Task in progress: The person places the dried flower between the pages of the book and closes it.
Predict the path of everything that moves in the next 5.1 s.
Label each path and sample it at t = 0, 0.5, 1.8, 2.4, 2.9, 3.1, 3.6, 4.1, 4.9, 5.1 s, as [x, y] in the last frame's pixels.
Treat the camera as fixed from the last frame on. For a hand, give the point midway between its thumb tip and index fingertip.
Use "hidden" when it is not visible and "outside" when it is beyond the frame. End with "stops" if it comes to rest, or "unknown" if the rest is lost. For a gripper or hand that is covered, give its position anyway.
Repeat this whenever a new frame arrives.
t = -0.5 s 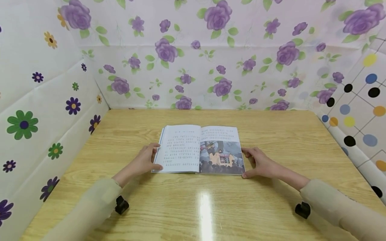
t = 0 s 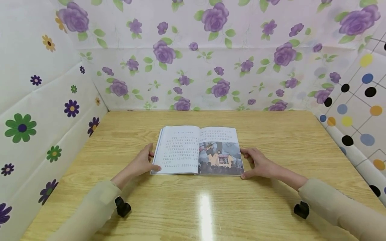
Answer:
illustrated children's book with white cover: [198, 151] [199, 151] [200, 150] [204, 149] [214, 151] [216, 150] stops
left hand: [156, 154] [157, 153] [170, 124] [183, 110] [200, 111] [207, 112] [223, 120] [227, 127] [229, 130] [230, 131]

